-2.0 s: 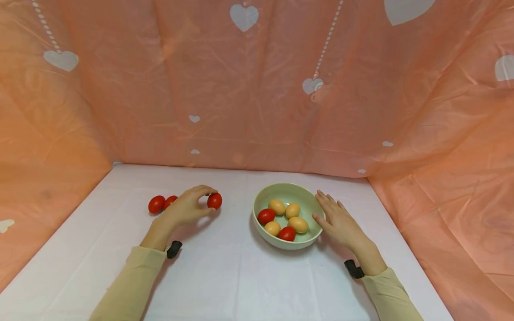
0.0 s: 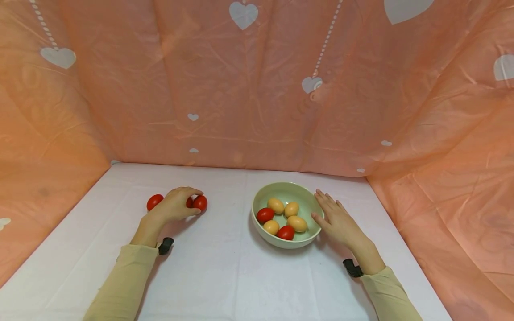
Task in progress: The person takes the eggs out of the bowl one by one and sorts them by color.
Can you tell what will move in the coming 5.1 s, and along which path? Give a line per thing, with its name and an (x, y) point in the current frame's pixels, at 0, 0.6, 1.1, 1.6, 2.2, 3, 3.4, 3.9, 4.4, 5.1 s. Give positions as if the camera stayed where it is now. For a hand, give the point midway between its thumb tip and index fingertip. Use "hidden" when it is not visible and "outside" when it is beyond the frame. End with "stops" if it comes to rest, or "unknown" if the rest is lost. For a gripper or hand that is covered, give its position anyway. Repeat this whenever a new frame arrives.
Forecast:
red egg: (265, 215) (265, 215) (265, 215) (265, 215) (265, 215) (268, 213) (268, 214) (268, 214) (270, 211) (274, 203)
left hand: (198, 204) (204, 198) (222, 195) (244, 196) (268, 201) (269, 215) (266, 219) (265, 219) (268, 216) (273, 206)

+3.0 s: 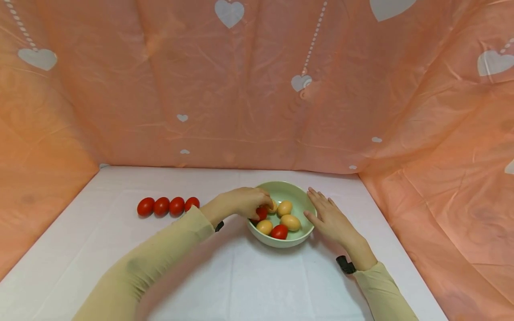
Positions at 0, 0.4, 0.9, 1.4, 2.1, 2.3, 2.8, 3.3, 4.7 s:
red egg: (261, 213) (261, 213) (261, 214) (262, 211) (266, 203) (263, 200) (244, 192) (225, 194) (207, 205)
left hand: (262, 215) (259, 218) (258, 219) (260, 216) (266, 206) (262, 202) (245, 193) (225, 194) (207, 205)

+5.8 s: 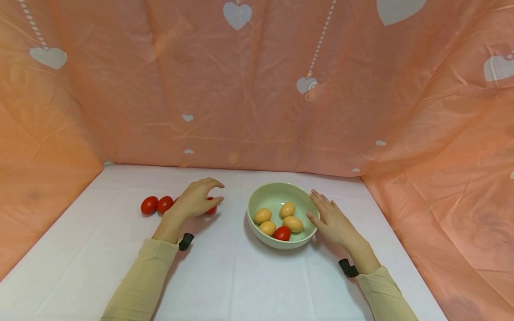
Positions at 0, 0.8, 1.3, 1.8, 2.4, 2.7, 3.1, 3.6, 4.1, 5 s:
red egg: (281, 234) (281, 234) (281, 234) (285, 232) (284, 229) (284, 228) (284, 221) (274, 203) (253, 189) (229, 194)
left hand: (220, 193) (262, 197) (282, 221) (285, 235) (286, 232) (285, 231) (285, 225) (275, 205) (254, 190) (230, 195)

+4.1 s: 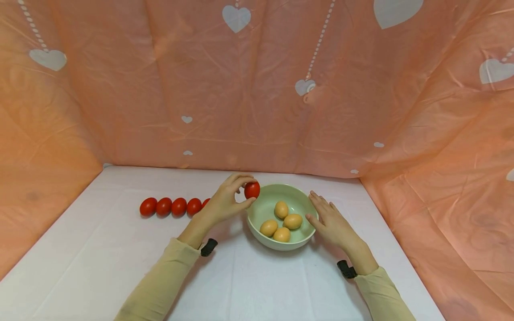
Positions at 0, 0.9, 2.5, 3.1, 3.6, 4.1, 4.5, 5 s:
red egg: (252, 190) (228, 195) (224, 206) stops
left hand: (253, 191) (229, 196) (224, 206) (227, 199) (242, 190) (263, 193) (277, 201) (282, 208)

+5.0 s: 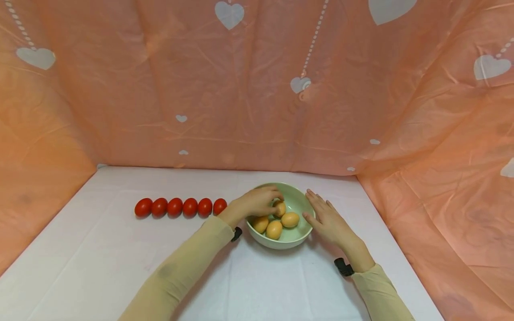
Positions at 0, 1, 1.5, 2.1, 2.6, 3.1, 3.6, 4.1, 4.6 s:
yellow egg: (279, 209) (280, 209) (280, 207) (273, 199) (258, 197) (231, 200) (204, 204) (178, 210) (150, 217)
left hand: (278, 206) (280, 210) (280, 206) (272, 200) (256, 198) (229, 201) (202, 205) (176, 211) (148, 219)

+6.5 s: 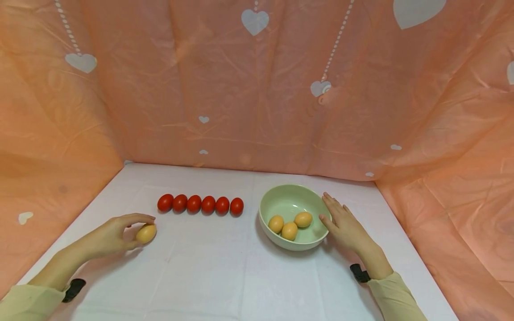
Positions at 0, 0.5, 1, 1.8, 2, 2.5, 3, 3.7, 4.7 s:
yellow egg: (275, 224) (275, 224) (275, 224) (275, 224) (275, 224) (275, 224) (278, 223) (279, 222) (281, 208)
left hand: (146, 234) (159, 219) (196, 206) (250, 198) (260, 199) (278, 213) (279, 223) (280, 225) (279, 209)

